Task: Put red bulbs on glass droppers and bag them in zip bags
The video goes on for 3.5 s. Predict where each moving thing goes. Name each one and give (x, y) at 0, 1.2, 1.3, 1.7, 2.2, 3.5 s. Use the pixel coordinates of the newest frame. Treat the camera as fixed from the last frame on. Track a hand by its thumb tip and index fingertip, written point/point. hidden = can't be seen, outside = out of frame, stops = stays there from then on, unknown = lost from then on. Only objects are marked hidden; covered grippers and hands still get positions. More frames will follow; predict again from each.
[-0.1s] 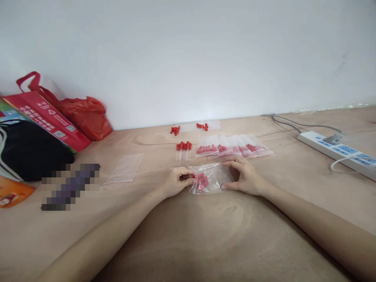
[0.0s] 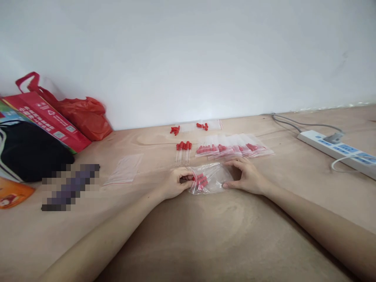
glass dropper with red bulb: (177, 153) (177, 153) (178, 154) (175, 150) (170, 169) (201, 179)
left hand: (196, 183)/(199, 181) (184, 145)/(180, 144) (184, 145)/(180, 143) (171, 135)/(173, 131) (163, 162)/(162, 158) (191, 179)/(187, 179)

